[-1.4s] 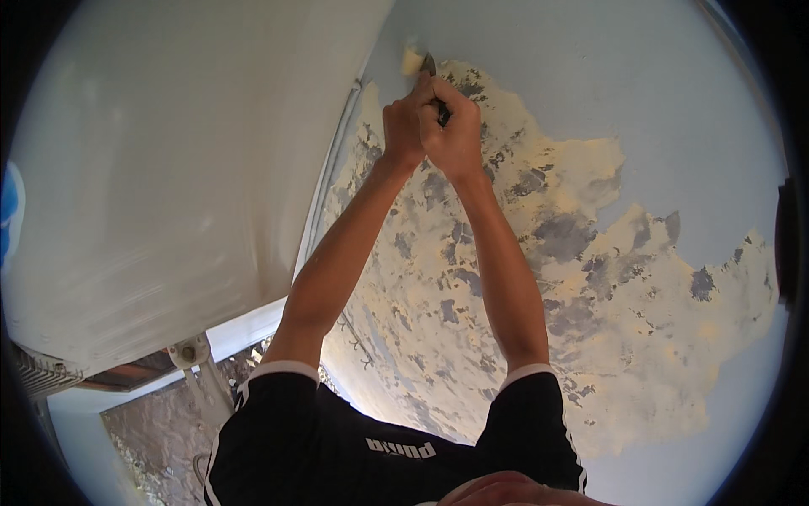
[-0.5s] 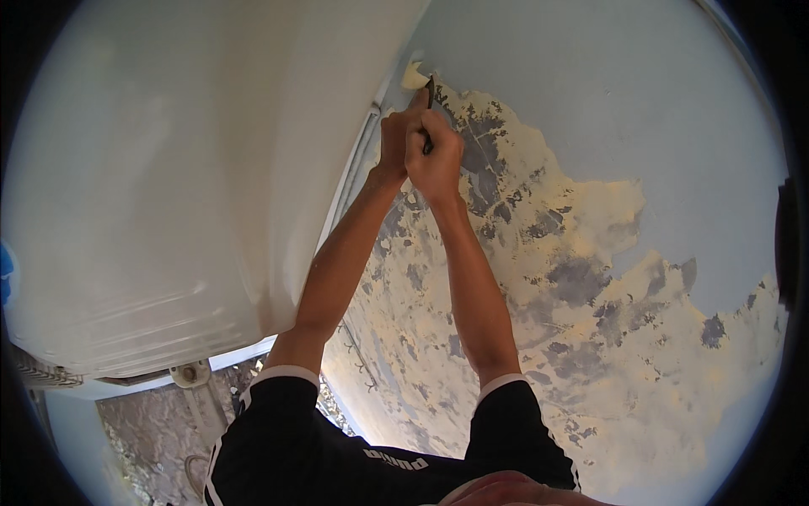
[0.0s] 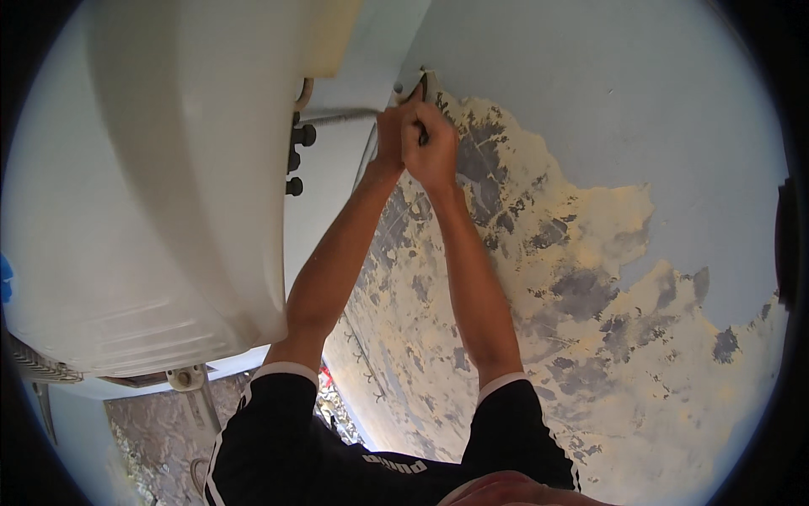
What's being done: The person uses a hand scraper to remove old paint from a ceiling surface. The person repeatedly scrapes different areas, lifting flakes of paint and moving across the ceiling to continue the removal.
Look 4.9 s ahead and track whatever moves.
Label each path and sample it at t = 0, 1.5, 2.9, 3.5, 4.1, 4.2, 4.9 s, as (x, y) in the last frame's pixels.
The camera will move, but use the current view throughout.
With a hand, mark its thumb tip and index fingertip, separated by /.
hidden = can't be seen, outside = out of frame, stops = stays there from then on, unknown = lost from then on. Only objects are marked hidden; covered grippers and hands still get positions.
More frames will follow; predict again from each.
metal paint scraper with black handle: (422, 106) (405, 99) (428, 108) (419, 81) (428, 65) (429, 59) (448, 84)
left hand: (427, 114)/(422, 79) (406, 99)/(397, 76) (425, 118)/(428, 88) (419, 89)/(423, 60) (391, 90)/(388, 76) (379, 86)/(372, 73) (436, 118)/(413, 74)
right hand: (409, 124)/(407, 125) (401, 116)/(411, 107) (401, 146)/(428, 125) (395, 107)/(415, 88) (428, 70)/(433, 65) (427, 70)/(431, 62) (457, 89)/(471, 83)

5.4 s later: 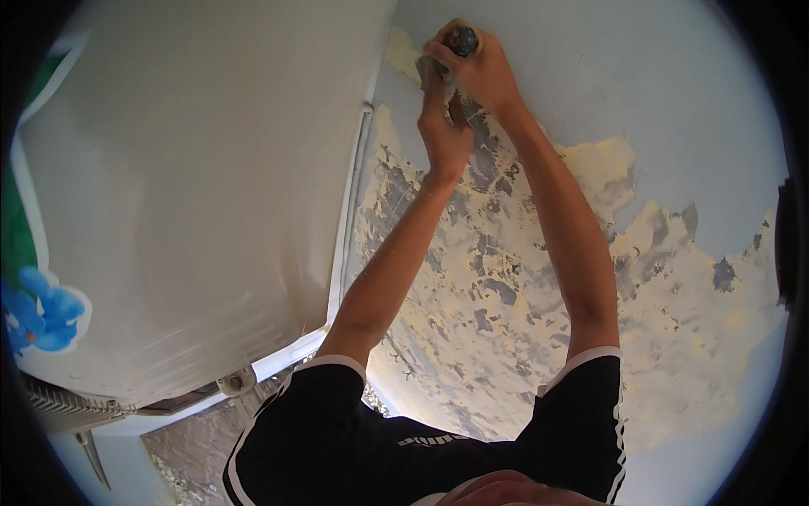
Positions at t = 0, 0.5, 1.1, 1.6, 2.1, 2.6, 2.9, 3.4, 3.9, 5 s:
metal paint scraper with black handle: (449, 53) (448, 50) (424, 65) (426, 59) (427, 54) (428, 48) (432, 51) (409, 46) (414, 63) (418, 64)
left hand: (457, 100)/(437, 64) (470, 114)/(445, 86) (458, 125)/(439, 89) (451, 133)/(443, 98) (454, 140)/(447, 105) (448, 144)/(436, 111) (449, 153)/(442, 110) (439, 162)/(431, 118) (434, 178)/(427, 139) (443, 155)/(429, 118)
right hand: (432, 43)/(437, 43) (419, 17)/(432, 35) (404, 18)/(417, 32) (410, 31)/(418, 44) (405, 39)/(413, 45) (398, 46)/(407, 55) (409, 45)/(424, 63) (396, 49)/(408, 58) (402, 57)/(415, 72) (404, 48)/(416, 63)

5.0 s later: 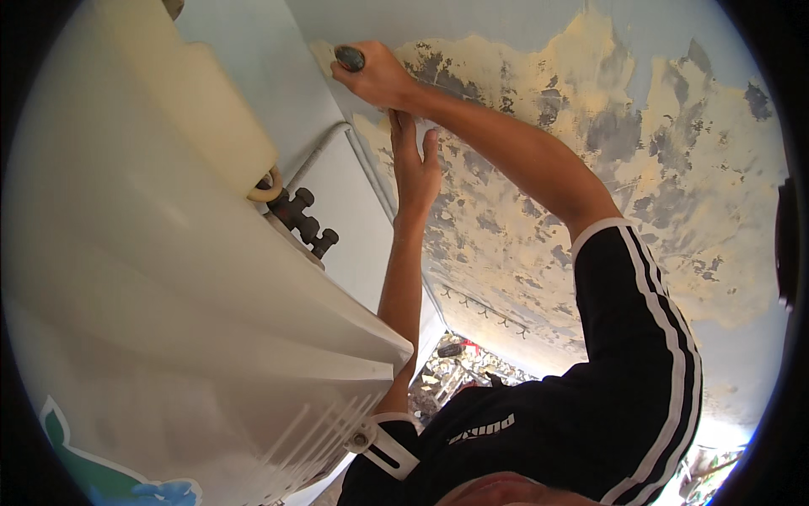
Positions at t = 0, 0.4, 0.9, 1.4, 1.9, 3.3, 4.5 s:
metal paint scraper with black handle: (351, 62) (322, 14) (304, 14) (294, 25) (301, 36) (320, 67) (407, 86)
right hand: (328, 58)/(350, 62) (304, 31)/(317, 35) (294, 33)/(311, 36) (287, 38)/(299, 37) (292, 53)/(312, 55) (298, 64)/(307, 62) (387, 82)/(400, 83)

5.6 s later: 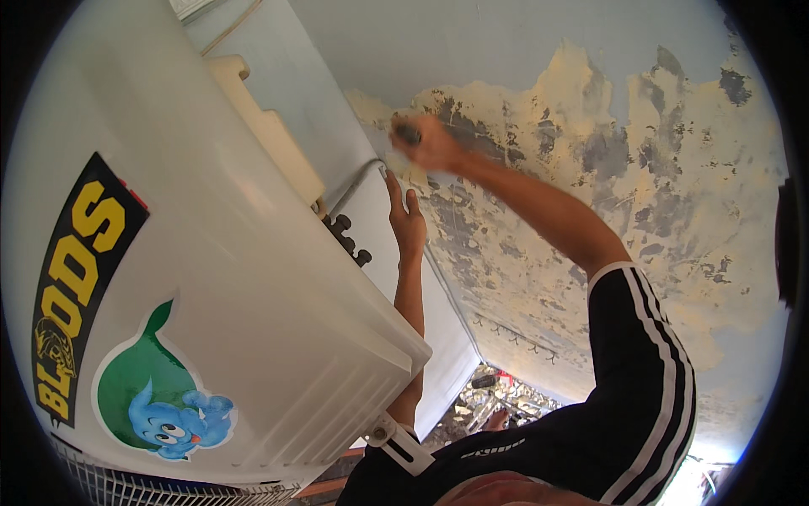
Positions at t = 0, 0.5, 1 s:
metal paint scraper with black handle: (407, 134) (378, 113) (373, 149)
left hand: (411, 191)/(389, 172) (411, 208)/(387, 189) (400, 231)/(378, 208)
right hand: (388, 135)/(388, 129) (358, 126)/(360, 121) (373, 163)/(366, 152)

